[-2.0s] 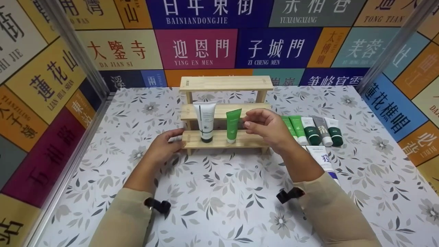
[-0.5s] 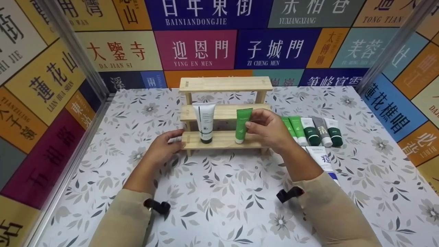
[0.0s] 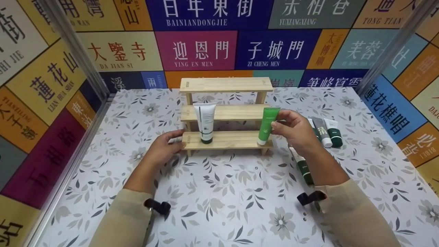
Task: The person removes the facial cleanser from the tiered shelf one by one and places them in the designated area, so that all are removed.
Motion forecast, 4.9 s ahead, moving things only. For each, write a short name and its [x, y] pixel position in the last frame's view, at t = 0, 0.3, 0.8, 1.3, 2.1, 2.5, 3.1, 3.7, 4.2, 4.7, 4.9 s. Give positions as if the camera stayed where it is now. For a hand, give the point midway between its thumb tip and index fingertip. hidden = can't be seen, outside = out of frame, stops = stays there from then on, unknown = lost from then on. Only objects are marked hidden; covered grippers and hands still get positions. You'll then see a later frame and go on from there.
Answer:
green facial cleanser tube with white cap: [267, 125] [283, 125] [309, 129] [328, 133] [342, 148] [340, 156] [339, 163] stops
right hand: [276, 117] [292, 119] [317, 123] [338, 125] [350, 139] [348, 146] [345, 149] [341, 151] [341, 150] [341, 144] [335, 139]

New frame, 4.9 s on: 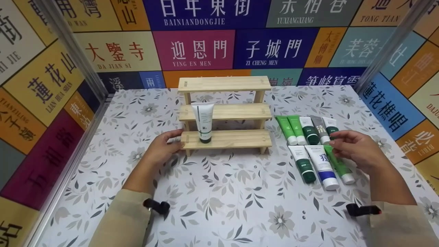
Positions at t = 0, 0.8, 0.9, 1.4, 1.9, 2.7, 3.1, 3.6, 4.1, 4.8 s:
white facial cleanser tube with dark green cap: [204, 122] [204, 122] [204, 122] [204, 122] [204, 122] [204, 122] [204, 122] [205, 122] [219, 120] [267, 119]
right hand: [333, 137] [288, 122] [282, 122] [259, 121] [242, 119] [222, 115] [214, 116] [213, 116] [226, 115] [275, 113]

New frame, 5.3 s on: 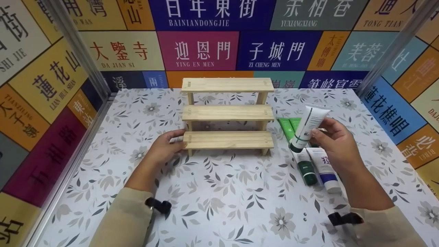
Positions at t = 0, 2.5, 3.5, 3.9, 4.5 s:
white facial cleanser tube with dark green cap: [308, 128] hidden [358, 171] stops

